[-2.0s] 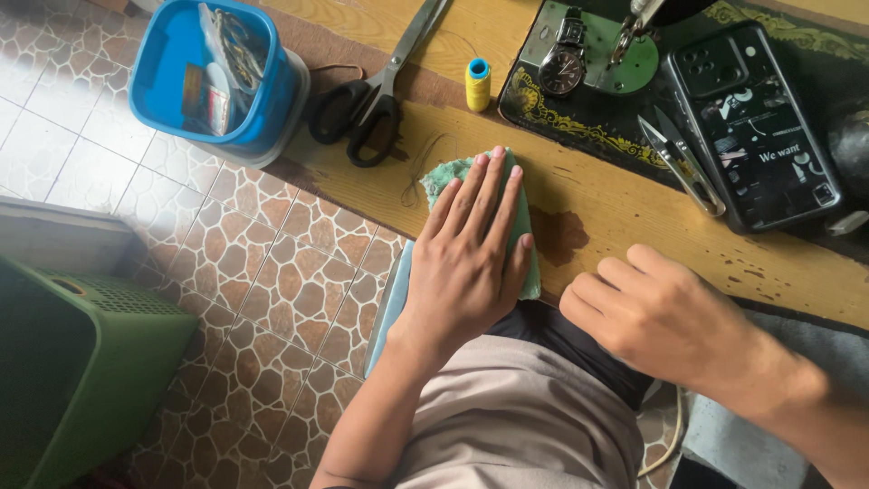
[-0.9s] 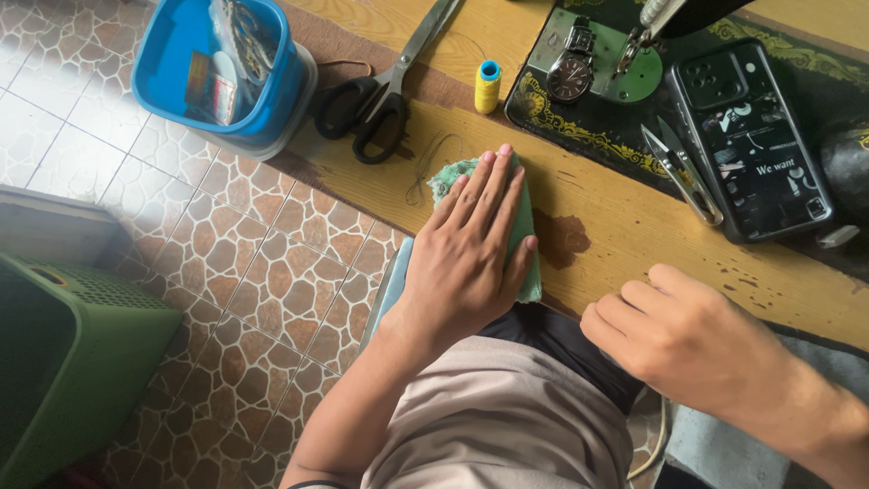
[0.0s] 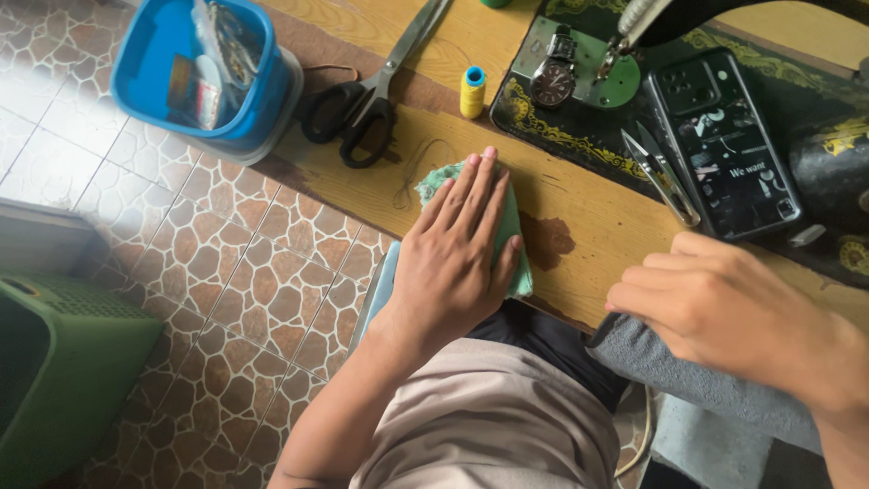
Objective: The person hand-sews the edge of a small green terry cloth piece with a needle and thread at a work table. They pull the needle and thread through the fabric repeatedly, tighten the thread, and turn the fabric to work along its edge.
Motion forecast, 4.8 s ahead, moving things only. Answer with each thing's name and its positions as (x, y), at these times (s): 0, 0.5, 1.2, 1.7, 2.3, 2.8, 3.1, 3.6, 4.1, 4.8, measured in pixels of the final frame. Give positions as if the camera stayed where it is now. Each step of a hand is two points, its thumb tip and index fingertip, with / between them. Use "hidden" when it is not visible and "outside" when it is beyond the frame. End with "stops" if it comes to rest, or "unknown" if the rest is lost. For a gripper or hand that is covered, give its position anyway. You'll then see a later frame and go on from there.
small green terry cloth: (485, 228) (483, 225) (483, 235) (515, 240) (527, 237) (543, 257) (540, 235) (533, 238) (535, 254) (518, 252)
left hand: (514, 238)/(500, 170) (524, 242)/(505, 174) (454, 216)/(439, 189) (464, 226)/(428, 244) (469, 248)/(450, 238) (455, 262)/(439, 254) (462, 258)/(447, 250) (464, 257)/(444, 249) (452, 261)/(436, 248) (460, 243)/(432, 230)
right hand: (645, 314)/(618, 303) (617, 290)/(619, 273) (592, 255)/(598, 250) (576, 268)/(575, 247) (579, 264)/(597, 254) (627, 269)/(615, 254) (593, 247)/(586, 232) (579, 281)/(585, 222) (606, 297)/(584, 231) (588, 272)/(576, 229)

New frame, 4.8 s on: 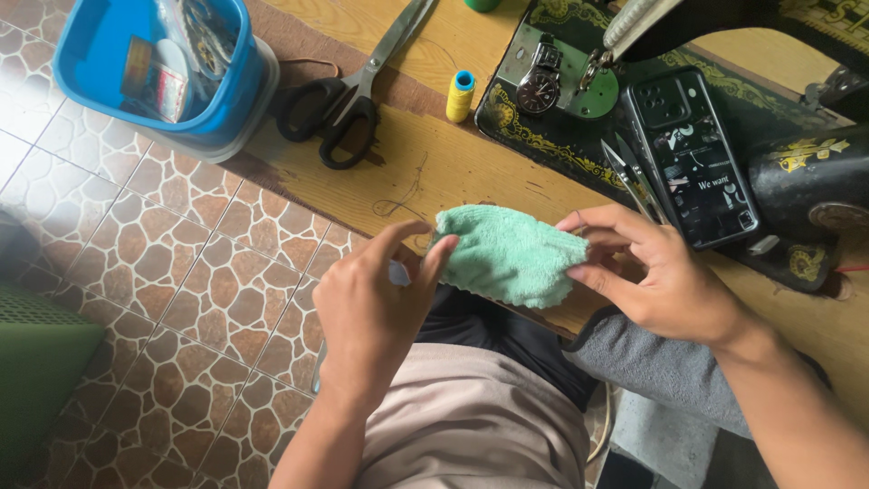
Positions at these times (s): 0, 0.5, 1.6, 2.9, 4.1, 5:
small green terry cloth: (509, 254) (509, 258) (518, 258) (535, 278) (549, 284) (552, 289)
needle with dark thread: (401, 201) (401, 201) (401, 201) hidden (492, 221) (487, 227)
left hand: (452, 244)/(422, 231) (454, 247)/(439, 236) (454, 245)/(412, 192) (481, 269)/(471, 230) (491, 274)/(483, 258) (500, 282)/(497, 267)
right hand: (573, 274)/(562, 233) (569, 273)/(559, 233) (581, 272)/(577, 247) (565, 255)/(570, 225) (579, 253)/(574, 235) (567, 268)/(566, 250)

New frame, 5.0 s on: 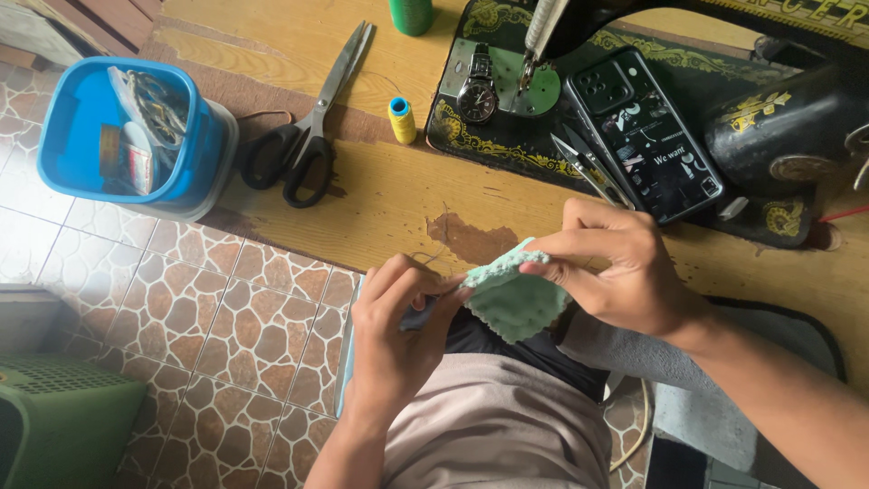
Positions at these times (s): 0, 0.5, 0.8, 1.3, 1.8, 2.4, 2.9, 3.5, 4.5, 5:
small green terry cloth: (516, 292) (515, 299) (515, 305) (513, 308) (513, 317) (508, 318) (505, 317) (511, 311) (509, 304) (484, 280)
needle with dark thread: (441, 242) (451, 239) (449, 240) (450, 244) (452, 246) (451, 253) (426, 239) (410, 227) stops
left hand: (465, 293)/(457, 280) (488, 311)/(468, 277) (478, 305)/(469, 291) (471, 309)/(466, 293) (474, 307)/(468, 296) (457, 300)/(456, 285) (416, 260)/(413, 240) (467, 308)/(445, 287) (461, 311)/(451, 295) (441, 277)/(427, 266)
right hand: (528, 268)/(523, 251) (533, 275)/(523, 263) (534, 275)/(521, 272) (533, 277)/(523, 276) (525, 289)/(523, 288) (518, 294)/(518, 288) (517, 288)/(516, 279) (520, 273)/(517, 265) (522, 280)/(519, 265) (506, 303)/(535, 267)

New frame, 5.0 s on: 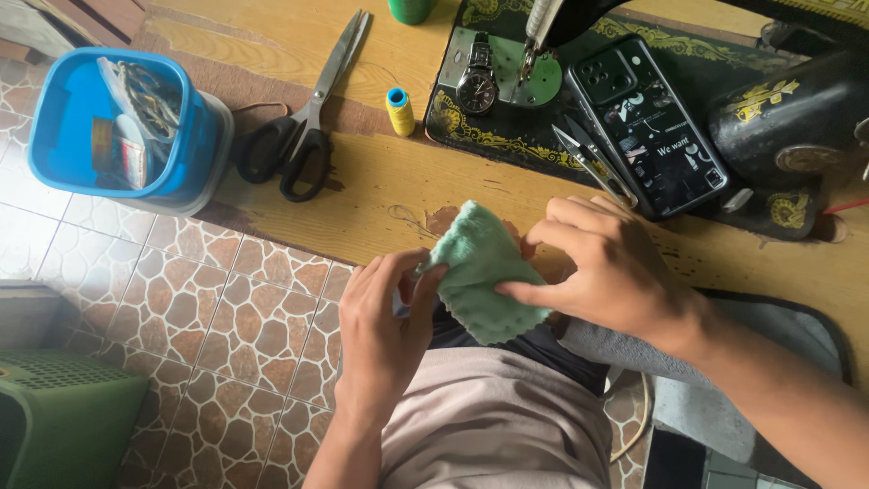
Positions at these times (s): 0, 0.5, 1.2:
small green terry cloth: (485, 272) (475, 275) (464, 266)
left hand: (441, 269)/(425, 259) (423, 266)/(407, 253) (414, 228)/(403, 216)
right hand: (507, 294)/(537, 258) (509, 296)/(527, 254) (501, 305)/(474, 301)

